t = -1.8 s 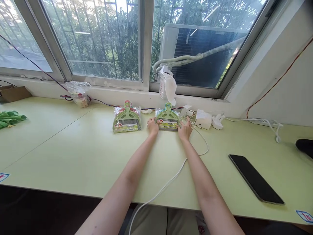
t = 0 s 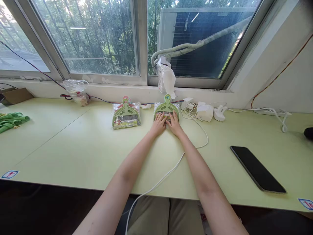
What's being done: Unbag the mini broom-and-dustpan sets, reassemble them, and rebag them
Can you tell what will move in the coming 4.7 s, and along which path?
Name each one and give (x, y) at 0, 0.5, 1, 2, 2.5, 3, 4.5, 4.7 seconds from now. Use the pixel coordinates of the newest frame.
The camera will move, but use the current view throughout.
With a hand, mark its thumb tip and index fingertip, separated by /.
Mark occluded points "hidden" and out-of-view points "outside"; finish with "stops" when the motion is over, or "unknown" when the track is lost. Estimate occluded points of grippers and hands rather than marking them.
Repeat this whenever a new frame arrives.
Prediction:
green mini dustpan: (126, 116) (126, 116) (126, 116) (128, 116) (130, 119) (143, 118) (159, 116) (159, 115)
green mini broom with gray bristles: (126, 117) (126, 117) (126, 117) (128, 118) (130, 120) (144, 119) (161, 118) (160, 117)
yellow-green label card: (126, 123) (126, 123) (127, 123) (129, 124) (131, 127) (144, 126) (164, 128) (164, 126)
clear plastic bag: (126, 114) (126, 114) (126, 114) (128, 115) (130, 117) (143, 116) (158, 115) (157, 115)
left hand: (165, 125)/(167, 117) (165, 124)/(170, 117) (130, 120)/(130, 113) (114, 121)/(115, 121) (119, 120)/(120, 123) (133, 118)/(132, 118) (149, 119)/(151, 115) (146, 116)/(153, 116)
right hand: (167, 120)/(169, 113) (172, 128)/(165, 123) (166, 131)/(162, 128) (166, 119)/(164, 112) (164, 123)/(164, 114) (165, 124)/(166, 114) (170, 120)/(172, 124) (169, 120)/(170, 120)

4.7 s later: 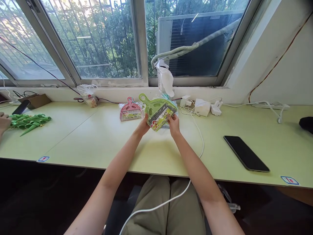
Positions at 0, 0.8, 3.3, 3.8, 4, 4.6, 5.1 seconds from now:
green mini dustpan: (158, 110) (156, 123) (156, 113) (165, 114) (165, 117) (155, 111) (144, 125)
green mini broom with gray bristles: (159, 112) (158, 123) (158, 114) (163, 118) (163, 119) (176, 114) (190, 139)
yellow-green label card: (162, 119) (166, 124) (224, 136) stops
clear plastic bag: (157, 110) (135, 115) (119, 122) stops
left hand: (147, 112)/(154, 112) (137, 108)/(137, 105) (153, 116)/(151, 114) (160, 123)/(158, 118) (159, 122)/(159, 117) (140, 112)/(145, 110) (135, 119)/(133, 123)
right hand: (167, 114)/(168, 115) (163, 118)/(165, 116) (209, 117)/(204, 114) (161, 119)/(162, 116) (162, 119)/(163, 117) (174, 112)/(176, 112) (184, 130)/(187, 132)

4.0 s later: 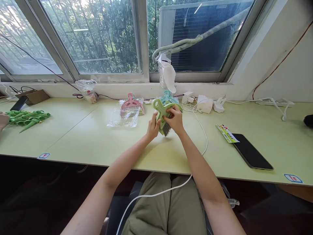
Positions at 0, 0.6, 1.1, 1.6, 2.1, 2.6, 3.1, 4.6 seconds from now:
green mini dustpan: (167, 114) (157, 108) (145, 122) (146, 137) (150, 138) (151, 138) (151, 138) (163, 139)
green mini broom with gray bristles: (165, 116) (178, 111) (192, 136) (190, 144) (185, 142) (185, 143) (185, 143) (169, 142)
left hand: (160, 119)/(160, 114) (141, 109)/(146, 107) (135, 116)/(134, 120) (142, 131)/(136, 130) (143, 133)/(141, 131) (137, 110)/(136, 116) (138, 114)/(137, 119) (158, 135)/(153, 141)
right hand: (163, 116)/(164, 114) (177, 109)/(178, 109) (186, 127)/(190, 129) (183, 137)/(189, 135) (178, 134)/(185, 133) (203, 120)/(201, 122) (202, 126)/(199, 128) (162, 134)/(165, 133)

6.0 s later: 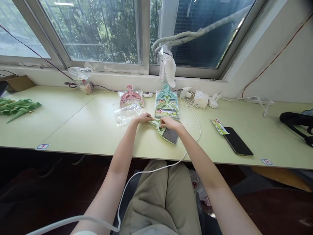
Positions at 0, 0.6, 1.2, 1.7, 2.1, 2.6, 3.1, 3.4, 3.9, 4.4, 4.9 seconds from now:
green mini dustpan: (165, 130) (161, 115) (160, 110) (157, 109) (155, 108) (154, 108) (156, 108) (156, 109) (160, 108) (158, 106) (162, 106)
green mini broom with gray bristles: (166, 131) (160, 118) (161, 112) (158, 111) (156, 110) (155, 109) (156, 109) (157, 109) (161, 109) (159, 107) (163, 106)
yellow-green label card: (219, 127) (219, 127) (216, 125) (178, 106) (163, 106) (170, 104) (169, 103) (165, 110) (167, 111) (165, 109) (169, 109)
left hand: (156, 121)/(148, 121) (159, 108)/(163, 113) (156, 111)/(156, 107) (154, 112)/(154, 108) (154, 110)/(154, 107) (153, 109)/(153, 105) (155, 110)/(155, 106) (156, 110)/(156, 107) (161, 116)/(159, 107) (159, 114)/(156, 103) (139, 107)/(132, 103)
right hand: (160, 127)/(161, 126) (162, 108)/(162, 108) (220, 131)/(216, 131) (184, 104)/(182, 103) (172, 106)/(168, 105) (177, 106)/(174, 102) (173, 105)/(172, 103) (168, 109)/(177, 102) (167, 112)/(174, 111) (164, 111)/(165, 112) (168, 111)/(169, 110)

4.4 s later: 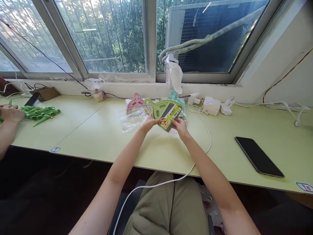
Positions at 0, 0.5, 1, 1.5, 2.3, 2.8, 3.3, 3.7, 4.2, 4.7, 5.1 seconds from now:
green mini dustpan: (164, 112) (168, 112) (167, 112) (167, 113) (166, 113) (163, 118) (168, 110) (170, 110) (173, 106) stops
green mini broom with gray bristles: (165, 113) (169, 113) (169, 113) (168, 114) (167, 114) (164, 118) (169, 110) (171, 110) stops
yellow-green label card: (170, 116) (174, 116) (173, 115) (173, 116) (172, 116) (168, 119) (174, 113) (176, 112) (180, 112) stops
clear plastic bag: (134, 121) (134, 121) (138, 115) (141, 118) (141, 110) (148, 107) (155, 101) (161, 96) (166, 95) (163, 98) (163, 98)
left hand: (164, 121)/(162, 109) (145, 113)/(138, 109) (139, 119)/(144, 116) (148, 120)/(146, 118) (141, 111)/(142, 110) (153, 112)/(154, 109) unknown
right hand: (169, 118)/(170, 118) (173, 117)/(175, 117) (173, 118)/(174, 117) (173, 118)/(173, 117) (170, 117)/(172, 118) (167, 120)/(168, 120) (174, 116)/(174, 116) (175, 115)/(175, 115) (178, 113)/(178, 114) stops

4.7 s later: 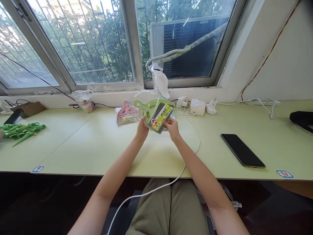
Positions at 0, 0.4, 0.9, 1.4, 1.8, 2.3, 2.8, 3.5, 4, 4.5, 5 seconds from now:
green mini dustpan: (156, 114) (158, 112) (160, 112) (158, 113) (161, 112) (160, 111) (162, 115) (167, 120) (162, 116) (162, 116) (160, 114)
green mini broom with gray bristles: (157, 114) (159, 113) (161, 113) (160, 113) (163, 112) (161, 113) (163, 115) (167, 121) (163, 116) stops
yellow-green label card: (162, 117) (164, 117) (165, 115) (164, 116) (167, 115) (165, 116) (167, 120) (170, 125) (166, 121) stops
clear plastic bag: (150, 104) (150, 105) (153, 104) (151, 105) (153, 105) (155, 104) (158, 106) (163, 111) (158, 107) stops
left hand: (146, 115)/(150, 114) (157, 120)/(160, 120) (152, 117)/(152, 113) (158, 120)/(157, 115) (162, 124)/(148, 111) (156, 119)/(152, 114) (162, 124)/(159, 120) (167, 130)/(165, 123) (162, 125)/(160, 119) (162, 125)/(159, 120) (160, 123)/(158, 118)
right hand: (162, 120)/(163, 118) (163, 119)/(164, 117) (164, 118)/(165, 118) (164, 119)/(165, 117) (165, 117)/(167, 117) (164, 118)/(166, 117) (173, 115)/(173, 114) (178, 115)/(179, 117) (171, 116)/(172, 115) (168, 117)/(171, 115) (168, 118)/(170, 114)

